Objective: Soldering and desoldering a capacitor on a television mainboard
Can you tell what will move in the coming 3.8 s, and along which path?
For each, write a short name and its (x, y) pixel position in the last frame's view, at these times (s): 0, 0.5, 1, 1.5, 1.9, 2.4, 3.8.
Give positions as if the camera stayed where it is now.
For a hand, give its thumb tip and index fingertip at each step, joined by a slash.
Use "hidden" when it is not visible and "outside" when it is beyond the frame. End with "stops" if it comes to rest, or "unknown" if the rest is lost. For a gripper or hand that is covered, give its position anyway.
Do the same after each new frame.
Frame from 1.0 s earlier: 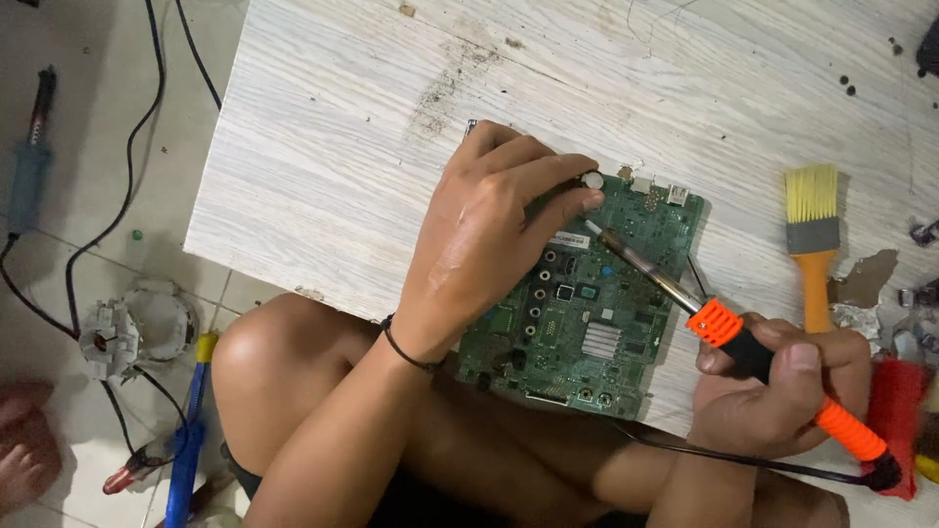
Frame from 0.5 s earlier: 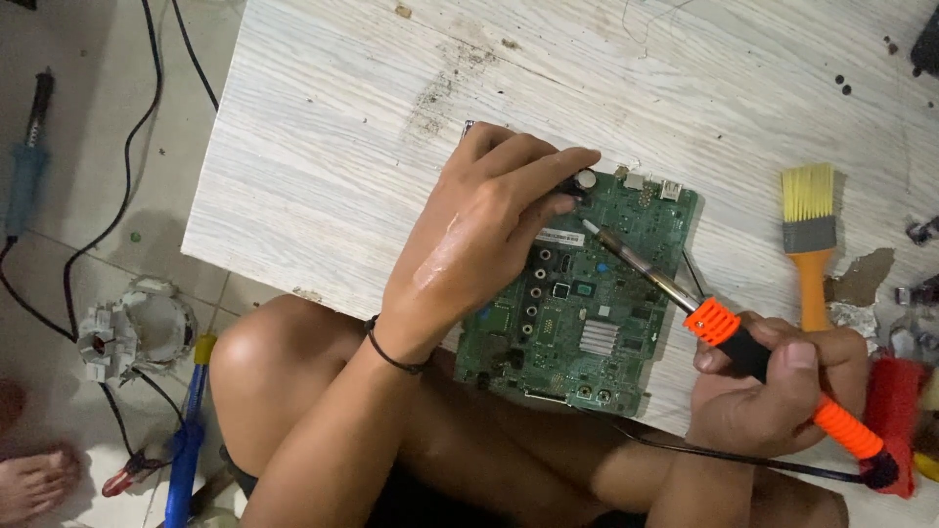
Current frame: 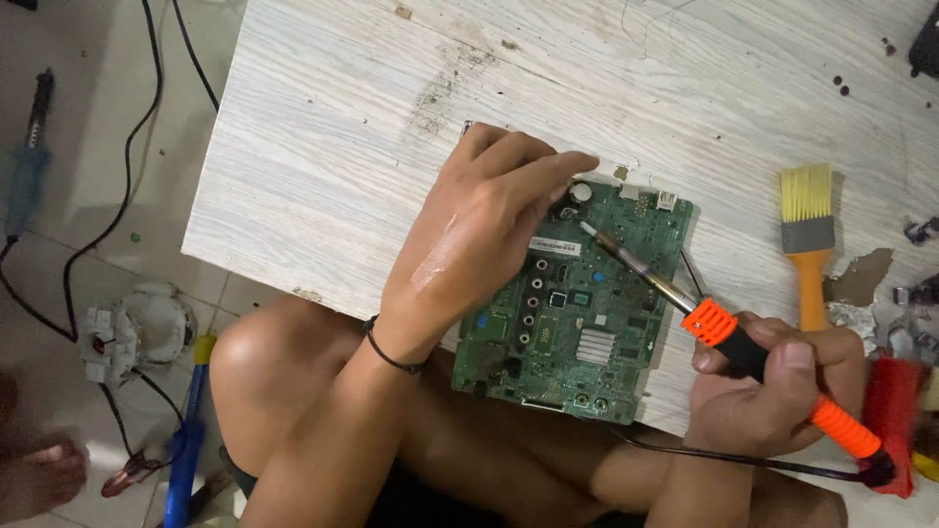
left hand: (556, 191)/(588, 162) (580, 204)/(578, 174) (586, 195)/(592, 167) stops
right hand: (796, 352)/(784, 356) (794, 356)/(785, 354) (785, 349)/(766, 350) (775, 342)/(760, 344) stops

